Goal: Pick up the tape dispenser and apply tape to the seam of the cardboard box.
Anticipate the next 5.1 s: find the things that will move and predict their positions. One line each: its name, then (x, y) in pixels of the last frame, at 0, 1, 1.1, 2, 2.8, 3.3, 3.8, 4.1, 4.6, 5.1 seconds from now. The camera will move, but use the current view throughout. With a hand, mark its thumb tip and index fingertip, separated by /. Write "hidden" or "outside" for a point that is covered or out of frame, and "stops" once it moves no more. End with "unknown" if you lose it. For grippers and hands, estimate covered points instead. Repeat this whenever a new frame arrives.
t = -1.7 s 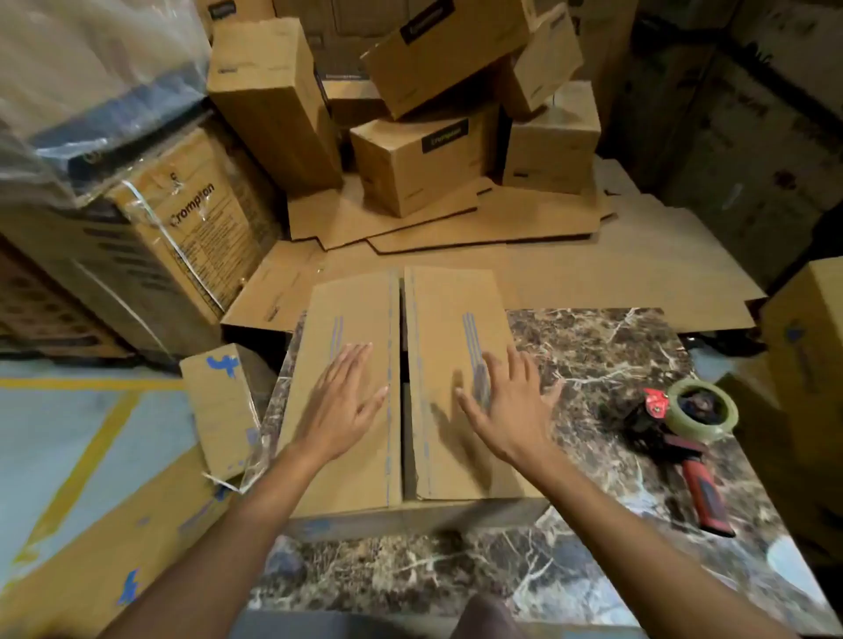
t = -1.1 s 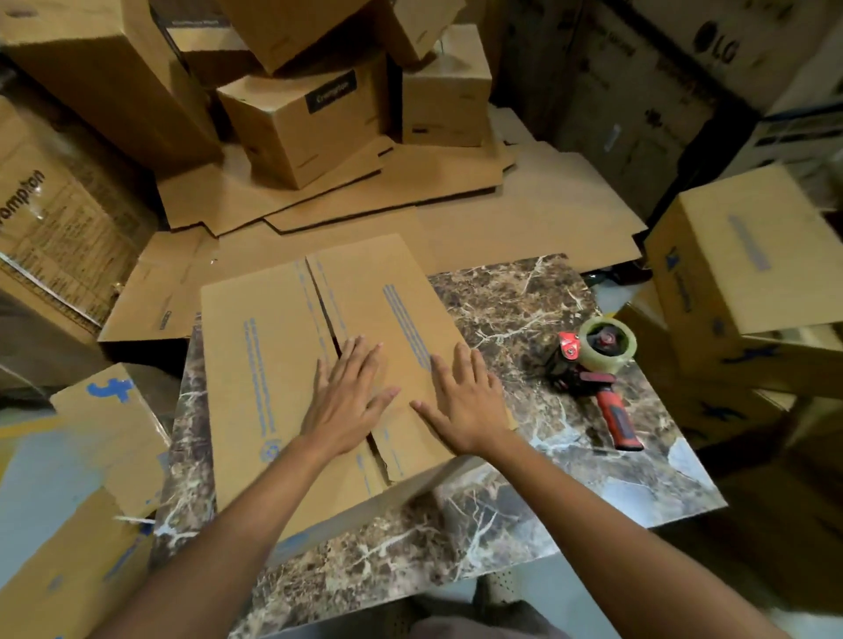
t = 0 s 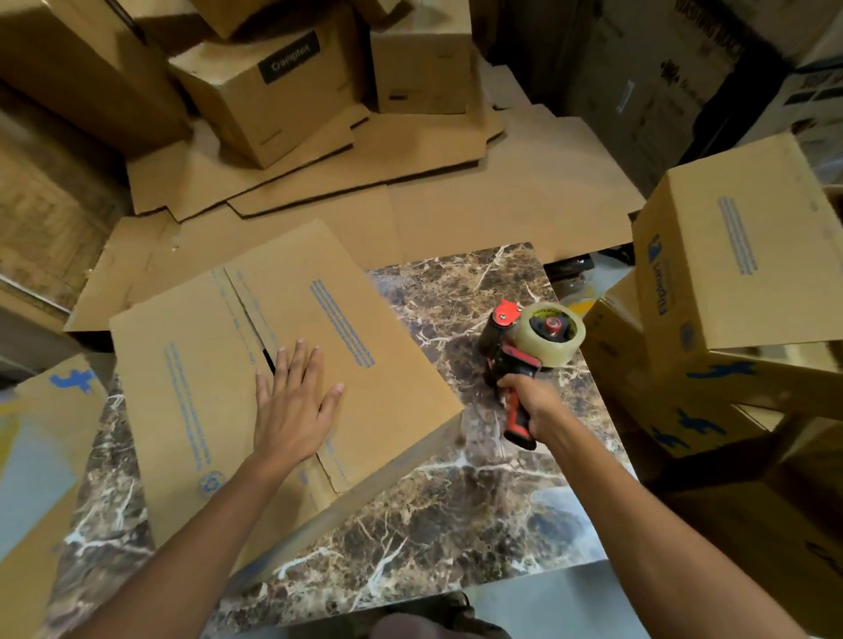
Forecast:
brown cardboard box with blue print: (279, 385) (309, 394) (315, 392) (303, 420) (303, 420) (303, 420) (303, 420) (303, 420) (303, 420) (305, 426)
red and black tape dispenser: (529, 353) (305, 295) (312, 297) (147, 313) (93, 305) (83, 325) (100, 348) (120, 354) (142, 366) (124, 376)
left hand: (338, 383)/(315, 346) (246, 305)/(250, 277) (247, 308)/(246, 280) (166, 363)/(177, 366) (135, 352)/(129, 337) (111, 363)/(126, 343) (104, 372)/(113, 364) (132, 383)/(143, 372) (167, 401)/(178, 381) (153, 402)/(166, 381)
right hand: (500, 392)/(512, 391) (339, 348)/(351, 350) (340, 345)/(362, 348) (219, 360)/(236, 363) (181, 345)/(203, 345) (182, 360)/(202, 361) (186, 380)/(216, 376) (204, 381)/(225, 379) (221, 392)/(238, 381) (209, 406)/(229, 397)

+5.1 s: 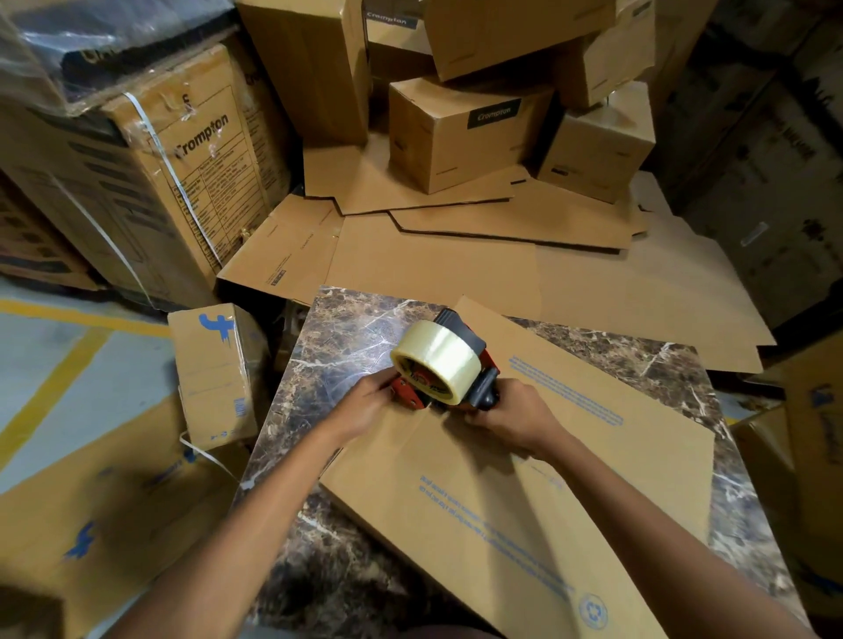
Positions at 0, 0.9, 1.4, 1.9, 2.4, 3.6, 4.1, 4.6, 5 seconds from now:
brown cardboard box with blue print: (520, 461) (540, 476) (542, 477) (530, 473) (529, 477) (519, 459) (500, 440) (492, 424) (493, 425)
red and black tape dispenser: (443, 369) (481, 389) (546, 423) (532, 417) (604, 456) (650, 473) (609, 451) (606, 438) (626, 447)
left hand: (395, 390)/(413, 375) (445, 417)/(454, 388) (440, 413)/(443, 370) (497, 443)/(504, 409) (497, 443)/(502, 397) (574, 504)/(551, 425) (609, 519)/(588, 458) (602, 502)/(566, 419) (653, 537)/(602, 436)
right hand: (465, 415)/(485, 413) (511, 434)/(532, 440) (571, 466)/(607, 479) (565, 458)/(591, 463) (657, 511)/(689, 519) (712, 530)/(746, 541) (672, 506)/(687, 509) (665, 485)/(681, 492) (687, 500)/(692, 496)

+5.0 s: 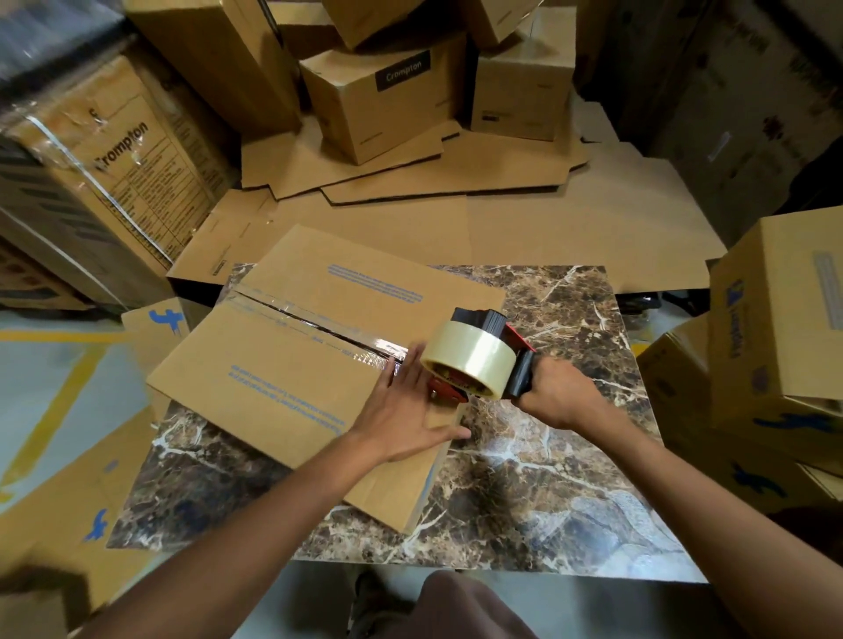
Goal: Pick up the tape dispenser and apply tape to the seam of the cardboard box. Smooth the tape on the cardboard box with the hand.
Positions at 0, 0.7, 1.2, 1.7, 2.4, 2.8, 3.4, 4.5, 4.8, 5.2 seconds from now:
brown cardboard box with blue print: (336, 353) (345, 350) (348, 349) (351, 350) (354, 349) (350, 345) (337, 346) (327, 346) stops
red and black tape dispenser: (477, 360) (524, 400) (522, 419) (510, 408) (574, 408) (581, 418) stops
left hand: (464, 428)/(433, 348) (450, 424)/(462, 367) (479, 378)/(481, 376) (470, 376)/(487, 337) (482, 387)/(484, 394) (488, 388)/(486, 389) (493, 355)/(500, 333) (388, 349)/(392, 311) (312, 315)/(300, 283) (278, 310)/(263, 280)
right hand: (509, 394)/(524, 392) (550, 425)/(571, 431) (558, 435)/(591, 446) (561, 434)/(574, 435) (551, 448)/(559, 453) (517, 388)/(517, 395) (464, 392)/(467, 400) (424, 352)/(466, 365) (449, 340)/(463, 351) (295, 326)/(338, 307)

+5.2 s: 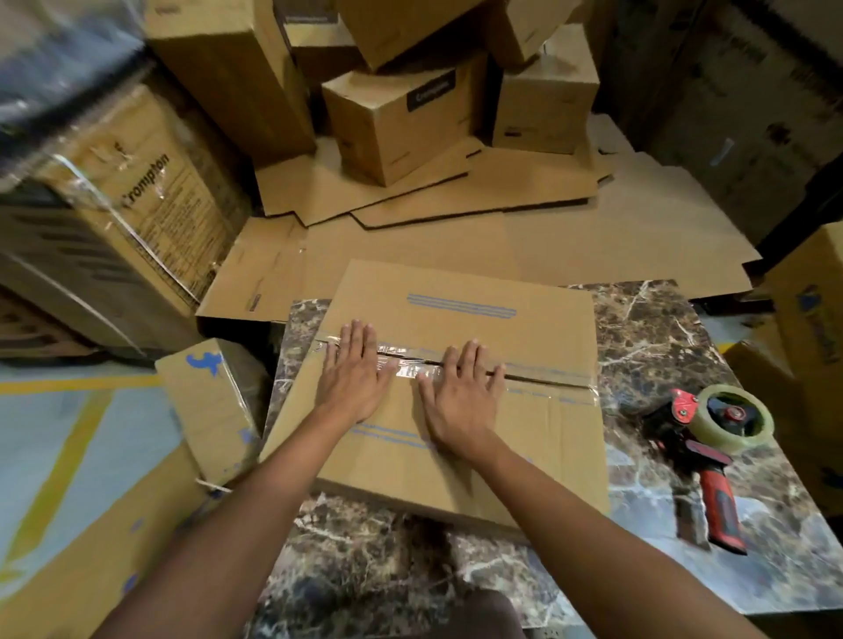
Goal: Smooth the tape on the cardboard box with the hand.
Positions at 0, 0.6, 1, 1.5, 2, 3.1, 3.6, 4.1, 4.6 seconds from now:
brown cardboard box with blue print: (448, 389) (468, 378) (472, 377) (470, 378) (471, 376) (456, 379) (472, 382) stops
left hand: (395, 356)/(365, 324) (379, 376)/(356, 339) (348, 369)/(334, 343) (345, 369)/(322, 338) (356, 377)/(344, 340) (367, 376)/(347, 341) (362, 396)/(336, 366) (355, 419)/(333, 387) (332, 374)/(334, 353)
right hand: (423, 374)/(454, 347) (416, 370)/(443, 334) (394, 379)/(419, 356) (371, 379)/(396, 345) (417, 349)/(441, 316) (564, 346)/(583, 342) (395, 387)/(419, 351) (372, 388)/(404, 350) (360, 406)/(382, 360)

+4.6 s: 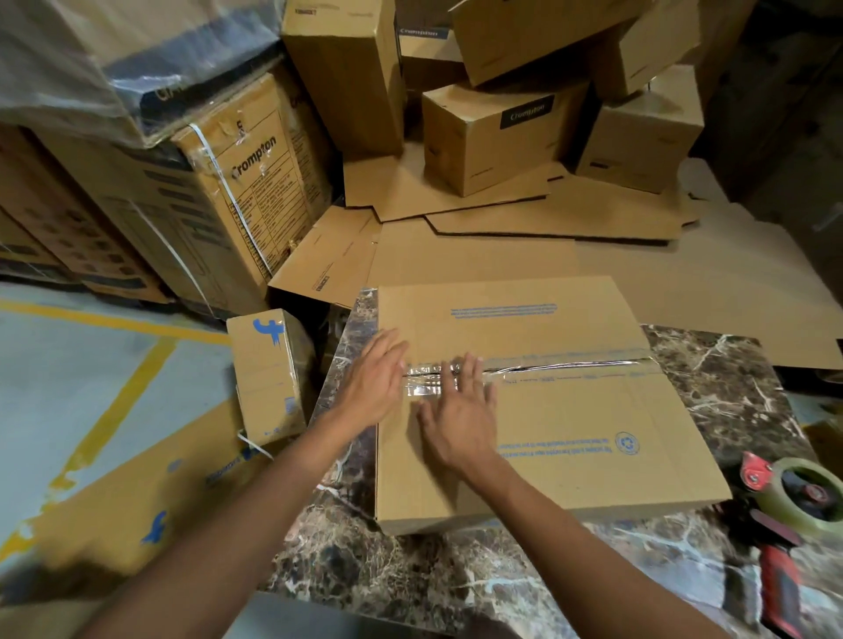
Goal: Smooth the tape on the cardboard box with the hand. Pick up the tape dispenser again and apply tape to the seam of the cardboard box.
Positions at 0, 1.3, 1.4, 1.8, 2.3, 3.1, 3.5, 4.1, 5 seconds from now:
brown cardboard box with blue print: (527, 391) (525, 350) (539, 348) (560, 350) (554, 359) (558, 354) stops
red and black tape dispenser: (782, 519) (782, 519) (782, 519) (782, 519) (790, 507) (772, 493) (766, 408) (613, 369) (486, 394)
left hand: (400, 359)/(403, 340) (489, 412)/(467, 362) (511, 452)/(497, 385) (565, 431)/(536, 409) (701, 439)/(675, 405) (700, 438)/(673, 411) (687, 405)/(703, 443) (558, 413)/(583, 408) (411, 406)/(424, 411)
right hand: (422, 393)/(449, 356) (499, 456)/(506, 387) (532, 448)/(549, 383) (590, 470)/(601, 408) (803, 551)/(833, 538) (748, 538)/(754, 540) (764, 469)/(773, 469) (645, 429)/(649, 429) (524, 433)/(556, 431)

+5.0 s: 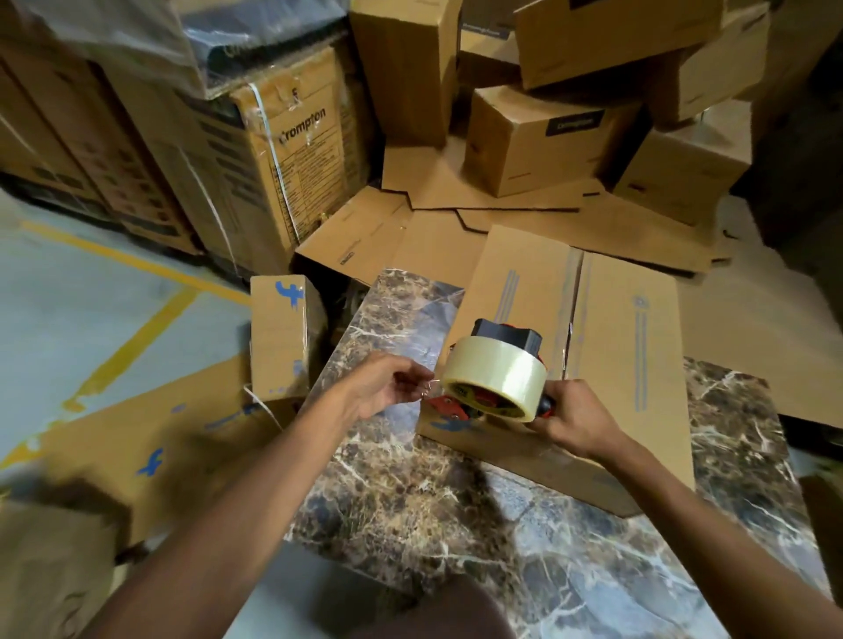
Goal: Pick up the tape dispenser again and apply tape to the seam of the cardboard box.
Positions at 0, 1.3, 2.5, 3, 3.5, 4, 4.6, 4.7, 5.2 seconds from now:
brown cardboard box with blue print: (569, 356) (569, 356) (564, 350) (567, 349) (566, 355) (571, 358) (585, 366) stops
red and black tape dispenser: (490, 378) (487, 384) (526, 401) (523, 400) (578, 414) (568, 411) (643, 433) (640, 434) (695, 450)
left hand: (417, 377)/(429, 381) (413, 418)/(420, 403) (454, 362)/(448, 347) (460, 436)/(468, 385) (445, 433)/(464, 380) (518, 458)/(522, 411) (559, 473)/(556, 414) (582, 486)/(588, 426) (575, 481)/(588, 427)
right hand: (520, 418)/(551, 420) (508, 417)/(534, 421) (545, 444)/(548, 431) (548, 441)/(554, 427) (608, 456)/(606, 439) (605, 457)/(599, 439) (688, 486)/(672, 464) (687, 488)/(671, 461) (748, 498)/(731, 477)

